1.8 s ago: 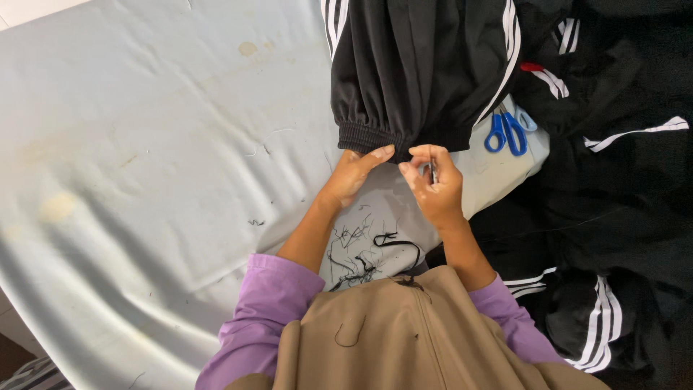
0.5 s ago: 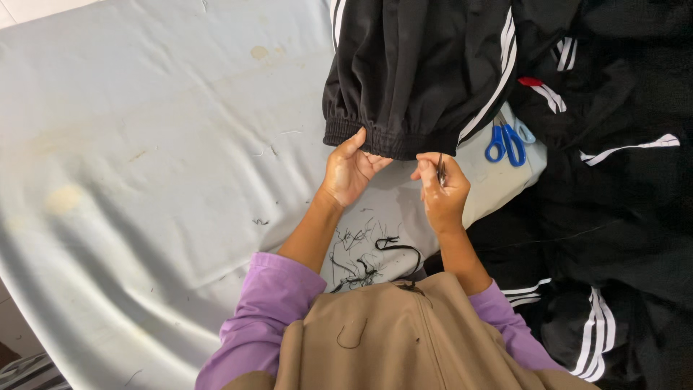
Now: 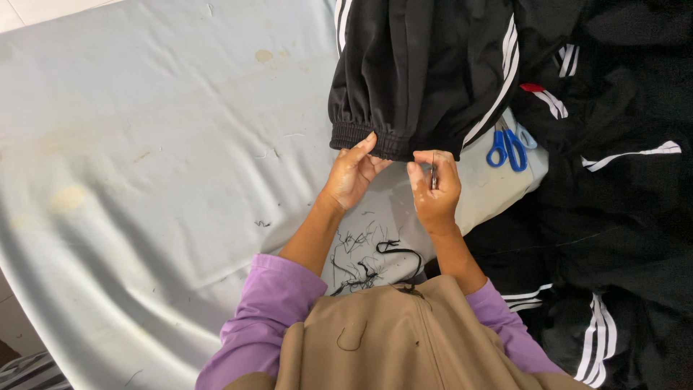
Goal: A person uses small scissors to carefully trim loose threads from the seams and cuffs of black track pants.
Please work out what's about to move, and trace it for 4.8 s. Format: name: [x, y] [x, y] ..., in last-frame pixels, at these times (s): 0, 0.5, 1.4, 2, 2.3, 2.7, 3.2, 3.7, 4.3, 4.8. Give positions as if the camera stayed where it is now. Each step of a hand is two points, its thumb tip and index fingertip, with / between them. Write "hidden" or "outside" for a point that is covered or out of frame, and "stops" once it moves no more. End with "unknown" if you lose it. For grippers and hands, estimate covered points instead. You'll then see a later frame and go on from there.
small thread snips: [433, 173] [435, 154] [424, 182] [421, 174] [421, 174] [420, 172] [428, 170] [408, 207] [431, 165] [428, 163]
left hand: [373, 134]/[388, 131] [389, 144]/[387, 130] [386, 143]/[390, 141] [385, 142]/[391, 142] [387, 141]/[392, 139] [388, 142]/[392, 142] [388, 146]/[392, 145] [386, 148]/[385, 141] [381, 143]/[383, 138] [382, 142]/[383, 136]
right hand: [412, 162]/[414, 158] [410, 154]/[411, 155] [405, 190]/[407, 190] [409, 172]/[419, 181] [406, 169]/[415, 179] [407, 168]/[417, 178] [411, 164]/[420, 173] [388, 208]/[399, 223] [408, 164]/[407, 160] [410, 155]/[412, 160]

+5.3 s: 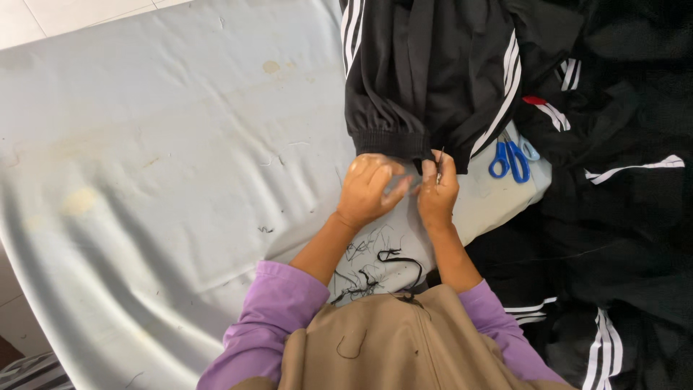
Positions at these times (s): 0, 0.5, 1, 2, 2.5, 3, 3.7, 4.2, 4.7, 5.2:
black track pants with white stripes: [429, 82] [429, 87] [422, 81] [415, 88] [413, 90] [398, 110] [412, 100] [408, 107] [427, 67] [391, 72]
small thread snips: [440, 166] [474, 150] [416, 114] [501, 146] [497, 151] [488, 183] [514, 180] [526, 157] [524, 139] [523, 115]
left hand: [408, 175]/[398, 173] [391, 157]/[393, 150] [386, 160]/[391, 144] [343, 138]/[356, 127] [329, 135]/[341, 123] [285, 127]/[296, 118] [317, 134]/[324, 130] [298, 132]/[305, 135] [383, 161]/[378, 173] [383, 143]/[362, 160]
right hand: [428, 158]/[426, 155] [456, 134]/[452, 144] [399, 112]/[411, 121] [476, 146]/[480, 139] [474, 154]/[475, 152] [471, 197]/[471, 187] [495, 184]/[491, 154] [500, 179]/[495, 168] outside outside

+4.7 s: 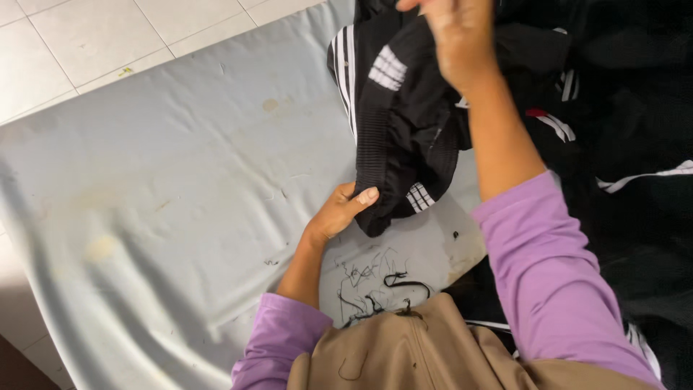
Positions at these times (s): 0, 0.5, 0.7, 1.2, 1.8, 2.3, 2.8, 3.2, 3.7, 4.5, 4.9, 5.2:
black track pants with white stripes: [406, 103] [375, 108] [391, 118] [396, 124] [393, 118] [390, 134] stops
small thread snips: [515, 160] [507, 140] [503, 131] [433, 192] [411, 165] [427, 212] [432, 236] [432, 218] [438, 210] [437, 204] [443, 213] [427, 251]
left hand: [375, 191]/[372, 203] [373, 175]/[355, 193] [375, 177]/[360, 205] [382, 193]/[414, 182] [348, 181]/[385, 169] [377, 188]/[398, 197] [382, 191]/[392, 209] [389, 195]/[388, 220] [400, 202]/[382, 228] [404, 203]/[400, 226] [398, 199]/[402, 199] [388, 195]/[392, 192]
right hand: outside/[407, 7] [385, 40]/[373, 38] [486, 112]/[458, 112] [429, 179]/[413, 176] [402, 154]/[396, 156] [404, 199]/[413, 193] [407, 229]/[409, 230] [413, 212]/[407, 214] [419, 196]/[417, 195] [415, 200]/[421, 186] [421, 209]/[415, 209] [404, 244]/[400, 245]

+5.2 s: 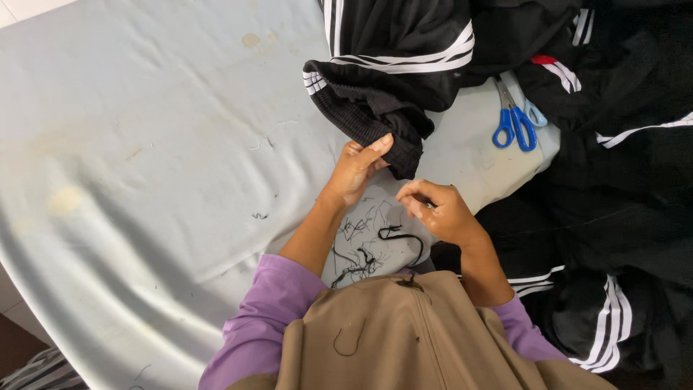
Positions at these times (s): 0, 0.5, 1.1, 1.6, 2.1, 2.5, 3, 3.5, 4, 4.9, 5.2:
small thread snips: [427, 203] [439, 162] [410, 219] [439, 179] [433, 179] [428, 171] [428, 168] [423, 162] [422, 161] [443, 187] [438, 172]
left hand: [387, 144]/[391, 142] [401, 154]/[401, 147] [391, 137]/[398, 141] [391, 135]/[400, 143] [391, 134]/[400, 143] [393, 136]/[401, 141] [395, 137]/[403, 142] [399, 141]/[408, 148] [405, 147]/[410, 152] [404, 147]/[412, 146] [416, 163]/[423, 154]
right hand: [402, 195]/[399, 196] [421, 156]/[420, 157] [399, 221]/[393, 214] [434, 181]/[440, 160] [427, 182]/[434, 162] [429, 175]/[431, 160] [429, 173]/[433, 156] [430, 168]/[427, 153] [426, 167]/[428, 150] [419, 180]/[422, 197] [422, 165]/[436, 157]

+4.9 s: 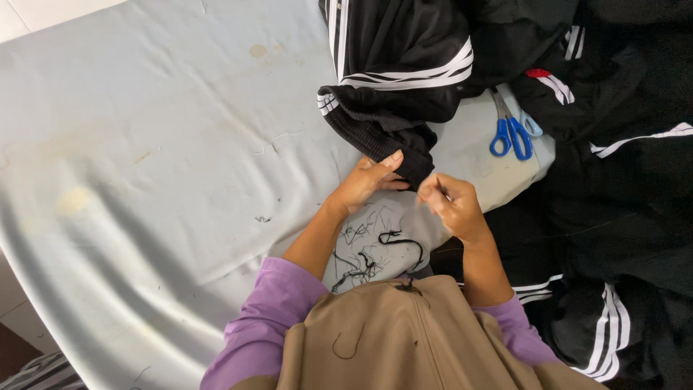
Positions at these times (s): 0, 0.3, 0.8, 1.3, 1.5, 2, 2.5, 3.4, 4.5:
small thread snips: [443, 192] [437, 178] [462, 182] [460, 172] [461, 180] [452, 184] [441, 183] [415, 237] [438, 191]
left hand: [405, 153]/[412, 153] [417, 168]/[424, 161] [414, 166]/[418, 159] [414, 172]/[419, 162] [414, 168]/[419, 160] [410, 164]/[414, 158] [414, 164]/[413, 175] [410, 165]/[412, 164] [410, 164]/[410, 165]
right hand: [420, 184]/[422, 201] [422, 171]/[436, 163] [442, 182]/[436, 196] [435, 180]/[442, 191] [435, 194]/[445, 203] [444, 184]/[448, 180] [431, 181]/[439, 177] [406, 247]/[408, 242] [426, 196]/[439, 195]

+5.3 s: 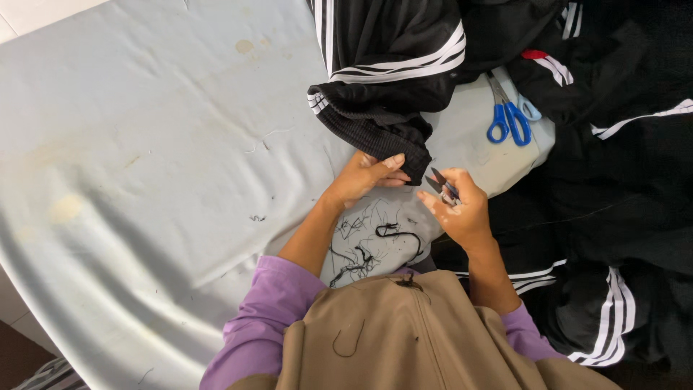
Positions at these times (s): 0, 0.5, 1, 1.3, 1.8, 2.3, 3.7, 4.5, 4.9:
small thread snips: [444, 187] [430, 210] [440, 185] [430, 182] [436, 178] [451, 179] [428, 177] stops
left hand: [404, 158]/[405, 158] [401, 157]/[402, 158] [401, 154]/[402, 159] [402, 157]/[401, 159] [404, 158]/[405, 160] [402, 155]/[404, 150] [397, 149]/[399, 145] stops
right hand: [418, 191]/[438, 181] [410, 209]/[407, 212] [425, 187]/[438, 179] [420, 185]/[429, 178] [427, 180]/[436, 179] [435, 171]/[431, 179] [415, 175]/[424, 172] [414, 181]/[427, 177] [413, 181]/[424, 176]

